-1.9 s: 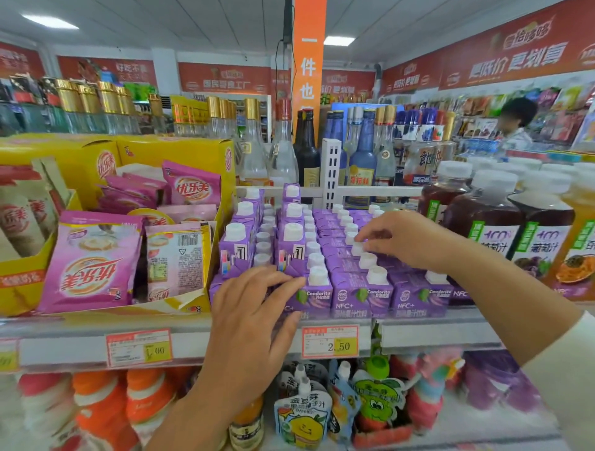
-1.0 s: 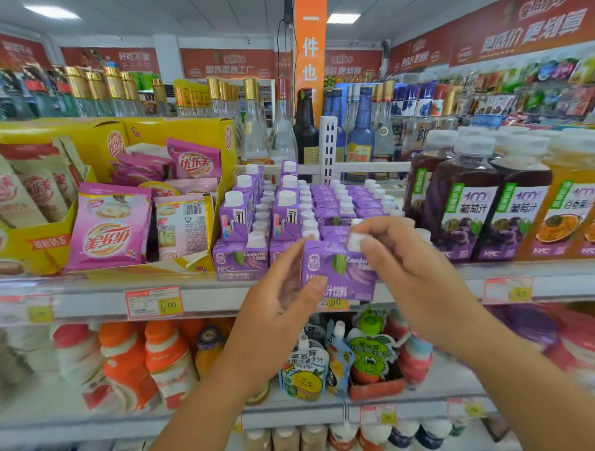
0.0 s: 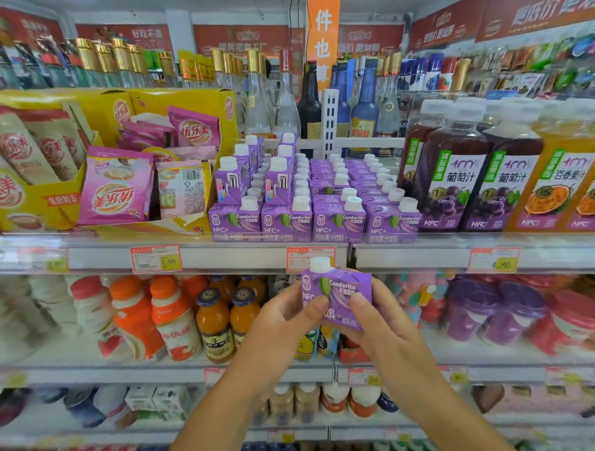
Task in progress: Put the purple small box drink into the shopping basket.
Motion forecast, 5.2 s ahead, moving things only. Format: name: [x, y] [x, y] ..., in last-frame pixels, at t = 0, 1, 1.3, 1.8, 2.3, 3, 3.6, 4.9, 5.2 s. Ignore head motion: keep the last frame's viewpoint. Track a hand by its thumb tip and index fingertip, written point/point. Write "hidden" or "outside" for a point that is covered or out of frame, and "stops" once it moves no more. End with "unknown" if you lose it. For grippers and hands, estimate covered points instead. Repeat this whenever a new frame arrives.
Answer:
small purple drink carton: [337, 296] [309, 306] [309, 305] [335, 281] [342, 157] [329, 191] stops
small purple drink carton: [327, 190] [327, 190] [327, 190] [327, 190] [327, 190] [327, 190] [328, 180] [311, 293] [316, 308]
left hand: [335, 294]/[339, 276] [304, 306]/[307, 271] [304, 322]/[299, 276] [330, 295]/[330, 252] [290, 213]/[291, 193] [288, 225]/[291, 207] [287, 226]/[290, 208] [282, 301]/[295, 283] [305, 313]/[302, 289]
right hand: [344, 294]/[329, 280] [311, 314]/[305, 282] [303, 329]/[312, 288] [352, 276]/[345, 252] [355, 147]/[348, 137] [340, 172]/[333, 172] [335, 167]/[337, 171] [296, 308]/[320, 294] [292, 329]/[319, 298]

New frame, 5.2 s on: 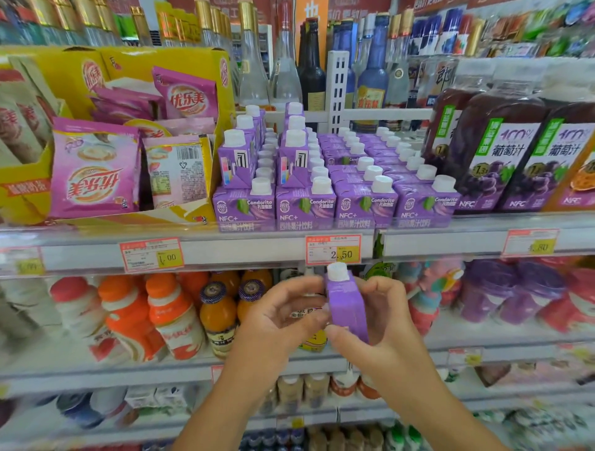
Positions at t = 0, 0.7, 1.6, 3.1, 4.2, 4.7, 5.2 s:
small purple drink carton: [346, 305] [343, 308] [336, 310] [345, 136] [342, 157] stops
small purple drink carton: [342, 157] [342, 157] [342, 157] hidden [342, 154] [358, 110] [338, 253]
left hand: [338, 313]/[329, 284] [328, 330]/[324, 297] [325, 323]/[320, 282] [305, 199]/[306, 187] [305, 202]/[305, 188] [304, 200]/[306, 188] [328, 263]/[319, 225]
right hand: [322, 331]/[349, 294] [339, 319]/[355, 280] [349, 332]/[345, 293] [363, 117]/[356, 112] [354, 143]/[350, 142] [376, 87]/[371, 89] [366, 236]/[351, 220]

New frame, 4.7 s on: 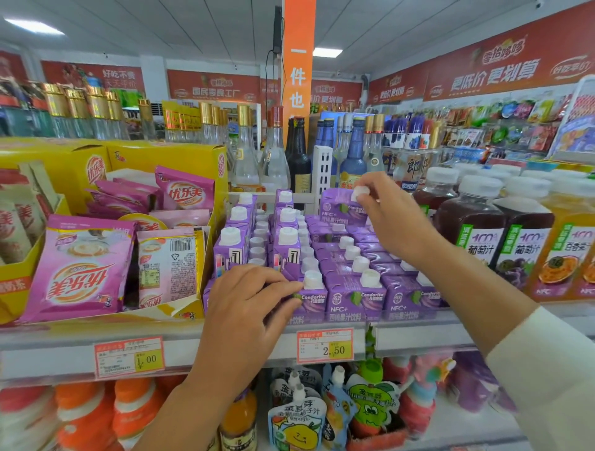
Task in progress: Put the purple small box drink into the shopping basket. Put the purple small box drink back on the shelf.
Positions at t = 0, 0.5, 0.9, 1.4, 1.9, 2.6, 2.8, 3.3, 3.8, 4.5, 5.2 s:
small purple drink carton: [344, 206] [331, 362] [319, 393] [341, 424] outside outside outside outside outside outside outside
left hand: [296, 297]/[298, 282] [323, 376]/[313, 329] [298, 408]/[300, 373] [329, 450]/[324, 406] outside/[308, 415] outside outside outside outside outside outside
right hand: [359, 190]/[354, 190] [361, 350]/[345, 329] [339, 405]/[355, 389] outside/[352, 417] outside/[324, 442] outside outside outside outside outside outside

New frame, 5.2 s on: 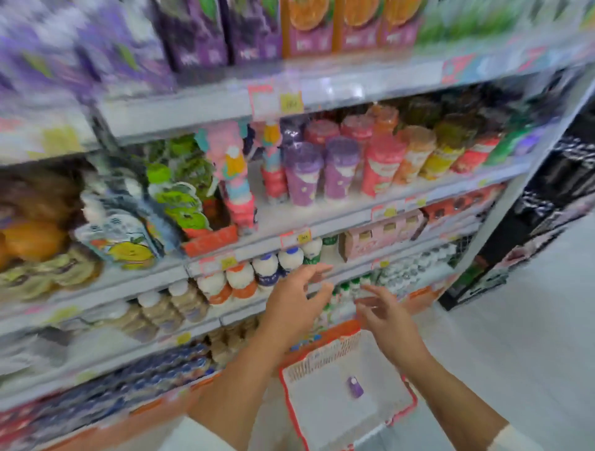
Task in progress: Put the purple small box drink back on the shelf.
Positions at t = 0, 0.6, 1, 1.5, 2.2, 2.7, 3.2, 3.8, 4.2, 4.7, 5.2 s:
small purple drink carton: hidden hidden hidden outside outside outside outside outside [35, 183] [73, 203] [39, 194]
left hand: [332, 283]/[336, 267] outside outside outside outside outside outside outside outside/[13, 168] [58, 208]/[71, 173] [15, 210]/[15, 169]
right hand: [358, 305]/[357, 287] outside outside outside outside outside outside outside/[24, 181] outside/[48, 147] [20, 191]/[51, 171] [26, 188]/[23, 156]

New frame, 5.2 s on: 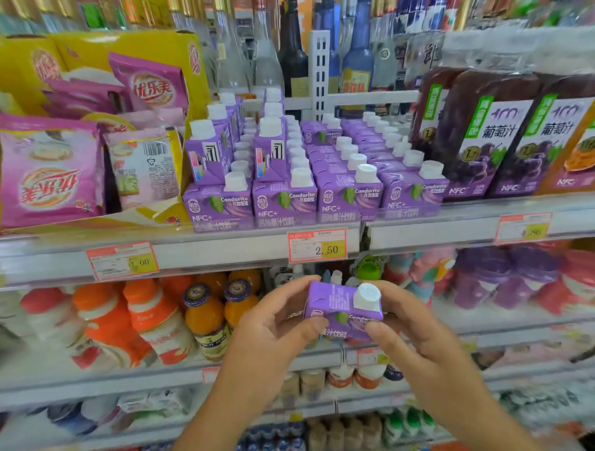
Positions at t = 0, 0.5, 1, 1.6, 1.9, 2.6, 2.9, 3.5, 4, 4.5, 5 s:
small purple drink carton: [343, 311] [338, 119] [323, 132] [323, 141] stops
small purple drink carton: [321, 133] hidden hidden [319, 129] [322, 121] [325, 266] [321, 290] [326, 310] [329, 316] [332, 313] [317, 313]
left hand: [330, 326]/[322, 282] [287, 155]/[287, 90] [246, 137]/[255, 121] [247, 138]/[253, 116] [247, 138]/[250, 112] [319, 285]/[316, 244] [304, 302]/[309, 271] [307, 305]/[304, 275] [304, 335]/[307, 292] [304, 329]/[321, 305] [314, 335]/[313, 293]
right hand: [367, 319]/[360, 286] [363, 125]/[357, 109] [336, 124]/[332, 120] [332, 124]/[327, 116] [332, 110]/[330, 106] [351, 259]/[346, 223] [342, 297]/[356, 291] [315, 351]/[321, 286] [346, 340]/[353, 288] [309, 356]/[348, 302] [333, 341]/[335, 290]

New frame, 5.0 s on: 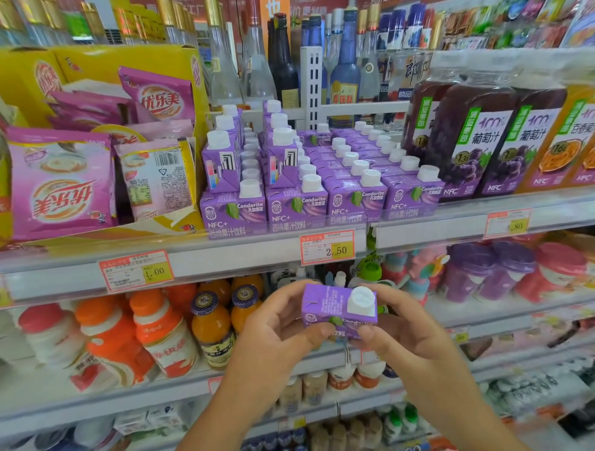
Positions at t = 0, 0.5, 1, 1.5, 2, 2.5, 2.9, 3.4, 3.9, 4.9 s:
small purple drink carton: [339, 310] [343, 283] [326, 102] [317, 143] stops
small purple drink carton: [314, 138] [314, 138] [314, 138] [314, 138] [313, 139] [317, 68] [354, 235] [342, 302] [351, 317] [345, 318]
left hand: [336, 332]/[330, 291] [339, 303]/[327, 245] [250, 143]/[251, 122] [244, 144]/[256, 134] [246, 145]/[255, 135] [252, 137]/[244, 93] [354, 249]/[343, 212] [315, 313]/[326, 289] [333, 331]/[336, 300] [337, 337]/[321, 313]
right hand: [364, 332]/[355, 287] [378, 284]/[355, 249] [345, 84]/[335, 77] [332, 133]/[324, 134] [319, 131]/[316, 122] [329, 41]/[332, 53] [383, 203]/[359, 205] [360, 317]/[375, 303] [333, 354]/[356, 308] [324, 373]/[357, 284]

